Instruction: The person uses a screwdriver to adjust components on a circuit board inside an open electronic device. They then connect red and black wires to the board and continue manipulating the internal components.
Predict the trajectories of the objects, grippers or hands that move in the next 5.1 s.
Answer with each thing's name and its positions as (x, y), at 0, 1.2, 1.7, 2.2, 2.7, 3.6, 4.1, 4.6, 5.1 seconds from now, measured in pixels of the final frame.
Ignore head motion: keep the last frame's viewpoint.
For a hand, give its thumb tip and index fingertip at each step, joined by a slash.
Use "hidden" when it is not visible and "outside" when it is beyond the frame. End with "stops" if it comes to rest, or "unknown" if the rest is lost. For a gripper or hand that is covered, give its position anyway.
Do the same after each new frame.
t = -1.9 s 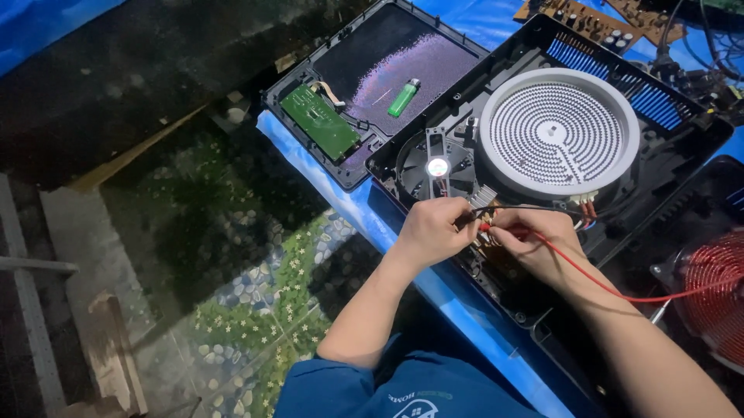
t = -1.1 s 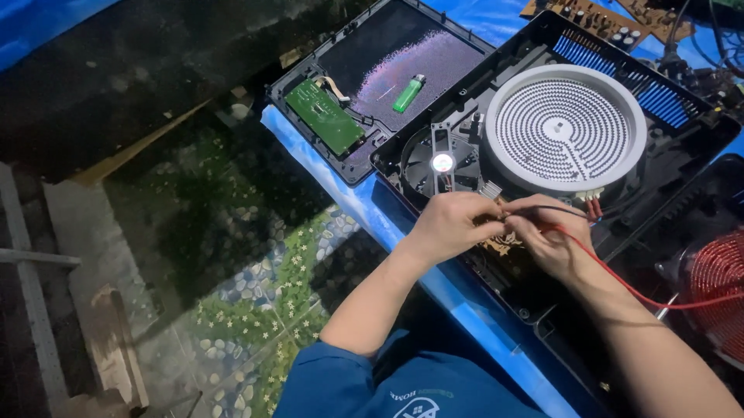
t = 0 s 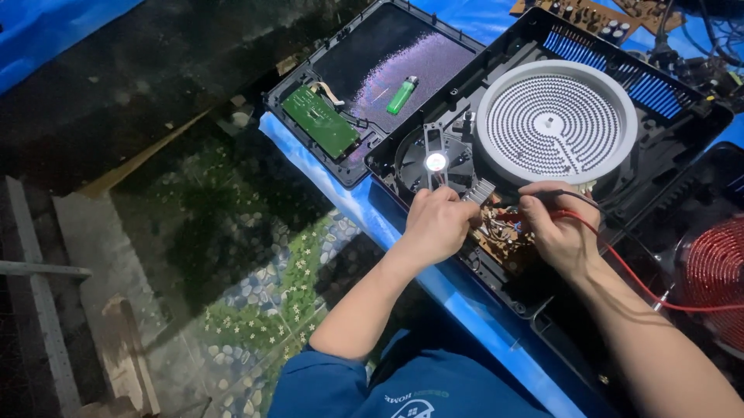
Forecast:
red test probe with lead: (515, 216) (496, 217) (491, 217) (491, 216) (502, 217) (509, 206) (507, 206) (497, 218) (495, 217)
black test probe with lead: (517, 199) (473, 205) (468, 201) stops
left hand: (467, 221)/(476, 220) (489, 205)/(493, 191) (481, 202)/(480, 196) (479, 203)/(477, 200) (480, 201)/(473, 205) stops
right hand: (525, 194)/(521, 187) (499, 214)/(499, 201) (493, 212)/(493, 203) (492, 214)/(493, 205) (508, 213)/(504, 207) (517, 196)/(516, 194) (514, 195)/(516, 192) (504, 212)/(500, 206) (503, 214)/(499, 207)

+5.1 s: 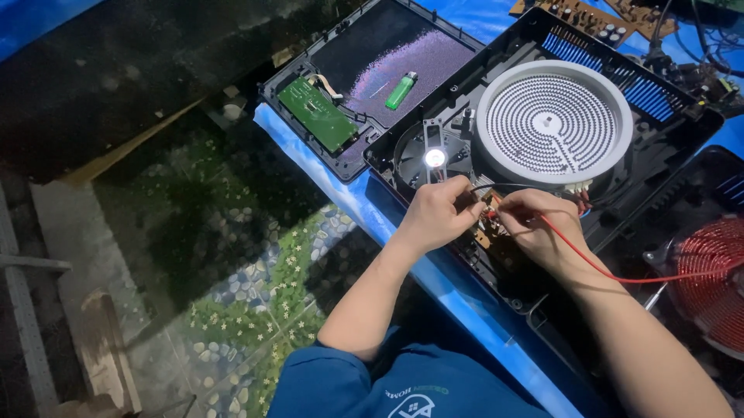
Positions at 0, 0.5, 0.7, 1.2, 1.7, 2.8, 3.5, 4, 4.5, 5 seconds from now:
right hand: (502, 211)/(499, 204) (501, 210)/(497, 203) (498, 211)/(494, 203) (506, 210)/(503, 204) (504, 213)/(499, 207) (499, 215)/(498, 216) (501, 216)/(501, 219) (502, 218)/(496, 212) stops

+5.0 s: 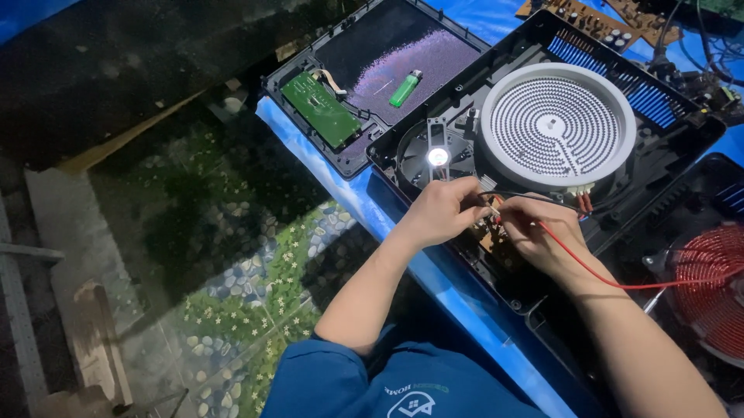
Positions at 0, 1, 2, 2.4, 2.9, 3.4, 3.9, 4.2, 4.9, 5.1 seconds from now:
right hand: (504, 217)/(494, 207) (524, 213)/(516, 206) (519, 212)/(511, 206) (521, 212)/(512, 207) (523, 212)/(514, 209) (516, 215)/(506, 213) (515, 217)/(504, 214) (507, 218)/(498, 212) (503, 221)/(498, 219) (504, 222)/(498, 220)

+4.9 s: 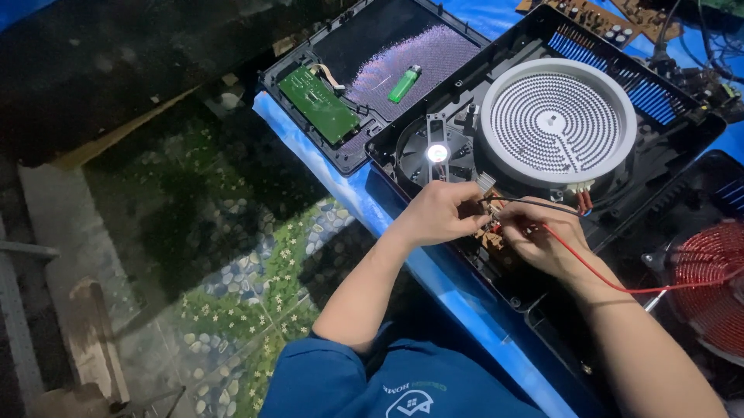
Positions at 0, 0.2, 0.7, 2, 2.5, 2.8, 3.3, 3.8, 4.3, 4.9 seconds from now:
left hand: (487, 215)/(482, 211) (486, 216)/(481, 209) (485, 212)/(481, 209) (486, 210)/(477, 210) (486, 216)/(482, 211) (487, 214)/(483, 209) (483, 200)/(475, 205) stops

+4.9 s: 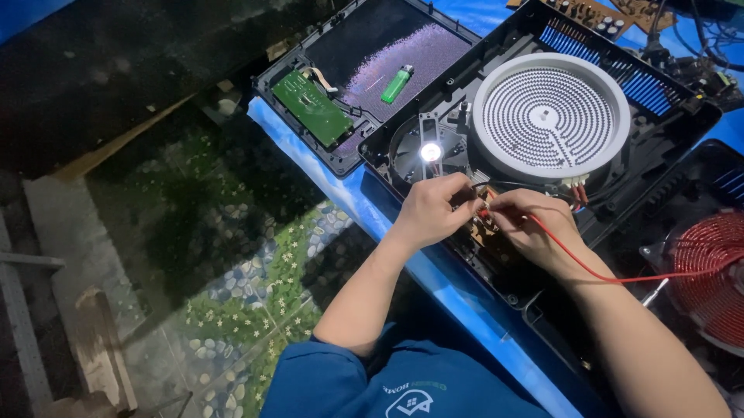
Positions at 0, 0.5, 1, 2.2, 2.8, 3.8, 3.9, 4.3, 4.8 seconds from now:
left hand: (478, 198)/(474, 198) (482, 201)/(479, 199) (481, 202)/(479, 196) (484, 208)/(487, 200) (489, 208)/(492, 198) (484, 203)/(486, 194) (481, 200)/(483, 192) stops

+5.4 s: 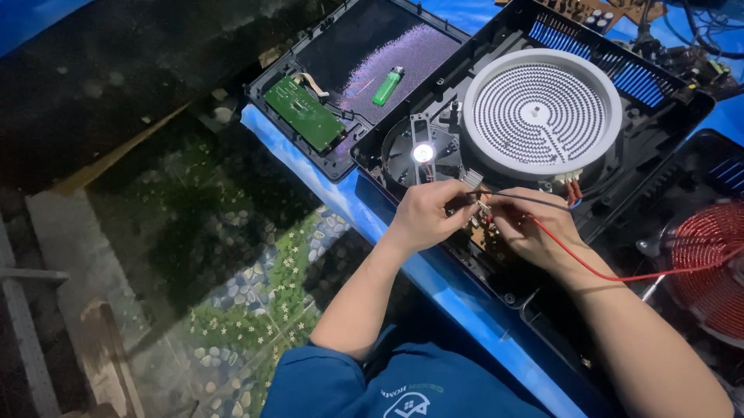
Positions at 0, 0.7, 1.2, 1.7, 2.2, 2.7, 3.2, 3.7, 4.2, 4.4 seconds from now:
red test probe with lead: (489, 216) (488, 212) (489, 212) (492, 212) (492, 216) (489, 214) (488, 214) (499, 210) (509, 210) (499, 210)
right hand: (493, 210)/(486, 202) (491, 208)/(485, 202) (495, 203)/(488, 195) (498, 201)/(488, 190) (494, 209)/(486, 198) (493, 207)/(487, 197) (492, 204)/(486, 196) (509, 195)/(500, 188) (521, 189)/(521, 183) (510, 199)/(506, 189)

